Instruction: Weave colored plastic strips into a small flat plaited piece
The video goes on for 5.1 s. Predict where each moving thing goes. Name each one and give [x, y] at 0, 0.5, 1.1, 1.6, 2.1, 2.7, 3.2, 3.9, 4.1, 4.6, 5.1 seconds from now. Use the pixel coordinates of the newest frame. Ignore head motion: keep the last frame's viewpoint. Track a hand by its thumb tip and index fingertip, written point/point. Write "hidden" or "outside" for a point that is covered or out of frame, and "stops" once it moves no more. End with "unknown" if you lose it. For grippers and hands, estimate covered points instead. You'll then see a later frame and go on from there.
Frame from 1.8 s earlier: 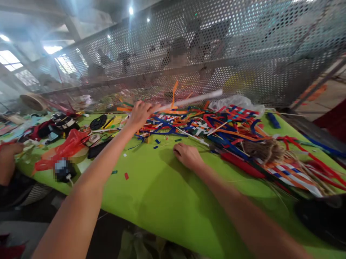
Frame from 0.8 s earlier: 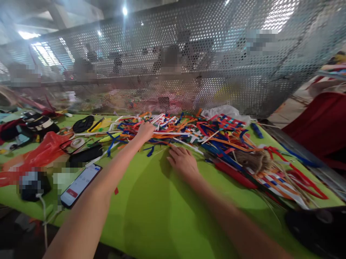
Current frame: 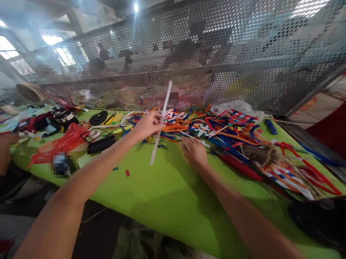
white plastic strip: [162, 122] [158, 186] [162, 180] stops
long orange plastic strip: hidden hidden hidden hidden hidden hidden hidden hidden hidden [161, 128] [193, 140]
short bent orange strip: hidden [185, 156] [187, 142] [194, 117] hidden hidden hidden hidden hidden hidden hidden
left hand: [162, 126]/[162, 120] [159, 178]/[160, 168] [176, 172]/[177, 157] [160, 145]/[163, 143] [153, 141]/[155, 135] [144, 131]/[145, 129] [140, 133]/[143, 131] [145, 132]/[149, 128] [160, 142]/[162, 136] [158, 144]/[159, 136] [159, 145]/[162, 139]
right hand: [181, 143]/[178, 140] [181, 146]/[184, 149] [188, 142]/[188, 145] [202, 133]/[200, 132] [186, 129]/[182, 124] [176, 127]/[175, 128] [175, 132]/[173, 131] [173, 131]/[171, 130] [171, 130]/[170, 130] [185, 122]/[181, 122] [222, 142]/[225, 143]

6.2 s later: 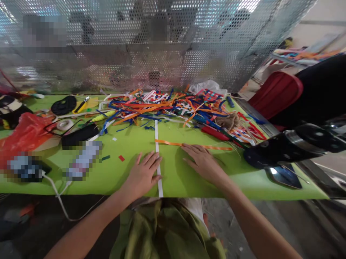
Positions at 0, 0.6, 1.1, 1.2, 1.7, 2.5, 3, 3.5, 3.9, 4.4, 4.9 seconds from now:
white plastic strip: [158, 156] [155, 155] [158, 162] [158, 163] [151, 156] [164, 165] [165, 157] stops
long orange plastic strip: [194, 146] [196, 147] [195, 148] [195, 148] [183, 149] [179, 152] [172, 156] [166, 158] stops
left hand: [161, 173]/[162, 158] [157, 175]/[158, 161] [153, 195]/[160, 179] [152, 193]/[160, 181] [142, 177]/[154, 172] [151, 169]/[159, 170] [148, 163]/[162, 157] [156, 168]/[159, 154] [151, 168]/[156, 154] [139, 162]/[146, 150] [119, 180]/[119, 160]
right hand: [183, 157]/[180, 147] [183, 156]/[181, 144] [183, 156]/[179, 145] [182, 156]/[179, 145] [176, 152]/[175, 143] [179, 168]/[173, 152] [179, 171]/[170, 158] [170, 166]/[164, 151] [170, 170]/[164, 158] [171, 168]/[166, 156] [171, 168]/[166, 154]

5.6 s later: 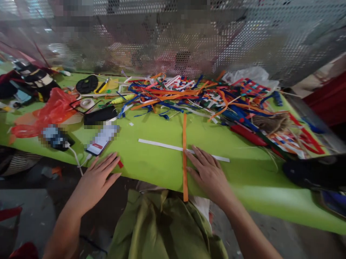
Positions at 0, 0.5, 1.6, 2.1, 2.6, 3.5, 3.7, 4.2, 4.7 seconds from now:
long orange plastic strip: [184, 153] [184, 154] [178, 153] [179, 152] [180, 152] [177, 150] stops
left hand: [118, 173]/[122, 156] [182, 180]/[181, 156] [181, 172]/[181, 154] [182, 170]/[182, 153] [182, 170]/[183, 153] [179, 164]/[180, 151] [177, 164]/[180, 152] [174, 163]/[180, 151] [174, 163]/[180, 152]
right hand: [188, 166]/[184, 149] [188, 166]/[184, 151] [195, 171]/[188, 154] [192, 150]/[186, 136] [176, 106]/[176, 103] [192, 156]/[184, 153] [193, 157]/[187, 152] [192, 154]/[190, 155] [196, 154]/[193, 156]

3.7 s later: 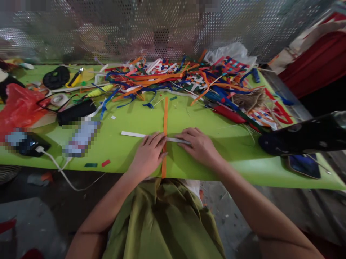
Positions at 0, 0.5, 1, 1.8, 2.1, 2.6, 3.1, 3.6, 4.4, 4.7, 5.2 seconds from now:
left hand: [165, 150]/[167, 138] [162, 150]/[167, 138] [162, 150]/[167, 138] [163, 150]/[168, 138] [164, 150]/[167, 138] [165, 150]/[168, 138] [167, 152]/[167, 140] [169, 154]/[168, 140] stops
right hand: [179, 142]/[173, 138] [179, 139]/[177, 140] [183, 138]/[180, 140] [188, 134]/[188, 137] [193, 136]/[191, 133] [177, 142]/[175, 139] [173, 140]/[172, 142] [173, 140]/[171, 140] [174, 139]/[174, 139] [171, 136]/[173, 138] [170, 136]/[172, 137]

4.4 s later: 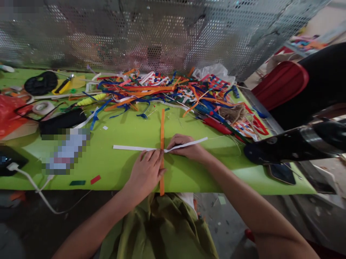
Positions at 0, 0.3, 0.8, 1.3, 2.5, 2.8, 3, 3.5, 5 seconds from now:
left hand: [163, 166]/[163, 151] [164, 167]/[163, 152] [165, 167]/[162, 154] [166, 168]/[164, 153] [166, 167]/[165, 155] [166, 166]/[165, 155] [166, 166]/[165, 156] [160, 169]/[160, 154] [135, 145]/[138, 146]
right hand: [167, 151]/[167, 151] [164, 148]/[167, 149] [164, 147]/[165, 148] [163, 147]/[166, 147] [172, 158]/[164, 149] [170, 156]/[164, 148] [171, 157]/[164, 148] stops

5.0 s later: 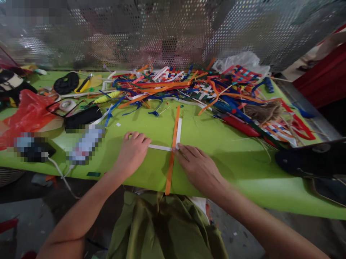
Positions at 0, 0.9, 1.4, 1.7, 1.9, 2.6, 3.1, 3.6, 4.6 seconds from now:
left hand: [146, 143]/[149, 144] [146, 144]/[147, 142] [159, 148]/[166, 145] [167, 148]/[169, 148] [168, 148]/[170, 148] [170, 145]/[166, 146] [171, 143]/[167, 146] [170, 143]/[167, 146] [171, 144]/[170, 137]
right hand: [185, 160]/[174, 150] [180, 162]/[172, 151] stops

